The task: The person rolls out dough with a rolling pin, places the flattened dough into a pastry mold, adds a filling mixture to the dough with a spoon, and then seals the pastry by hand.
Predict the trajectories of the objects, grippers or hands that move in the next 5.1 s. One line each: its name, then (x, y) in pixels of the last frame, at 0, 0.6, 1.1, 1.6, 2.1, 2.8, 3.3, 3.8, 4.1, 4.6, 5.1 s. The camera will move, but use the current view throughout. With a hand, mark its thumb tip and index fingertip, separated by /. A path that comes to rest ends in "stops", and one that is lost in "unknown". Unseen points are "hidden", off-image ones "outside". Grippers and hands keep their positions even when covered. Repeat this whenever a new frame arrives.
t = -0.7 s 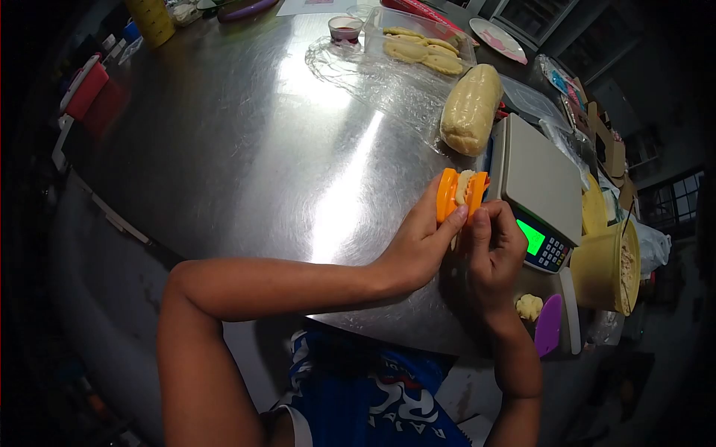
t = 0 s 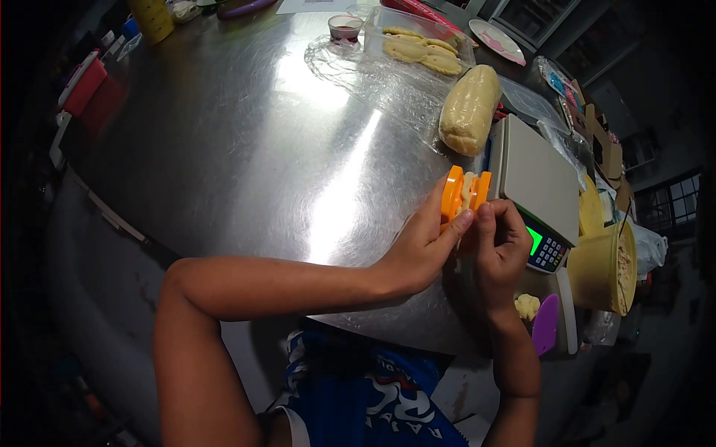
orange pastry mold: (464, 199) (470, 201) (475, 205) (474, 204) (479, 200) (486, 208) (478, 214) (483, 247) (483, 257) (477, 269) (472, 271)
filled dough pastry: (467, 192) (470, 194) (473, 205) (472, 202) (478, 195) (491, 201) (486, 204) (494, 239) (491, 248) (484, 263) (478, 267)
left hand: (470, 214)/(458, 177) (470, 211)/(464, 179) (478, 229)/(472, 188) (476, 221)/(469, 182) (479, 217)/(476, 190) (475, 217)/(474, 199) (480, 216)/(480, 208) (484, 233)/(489, 230) (481, 239)/(484, 233) (481, 255)/(483, 251) (483, 261)/(476, 261)
right hand: (480, 206)/(474, 221) (487, 207)/(481, 220) (500, 205)/(490, 217) (497, 205)/(490, 217) (500, 207)/(494, 219) (473, 249)/(481, 249) (466, 250)/(471, 253) (516, 242)/(504, 226) (513, 249)/(502, 243) (495, 273)/(495, 261) (486, 280)/(492, 265)

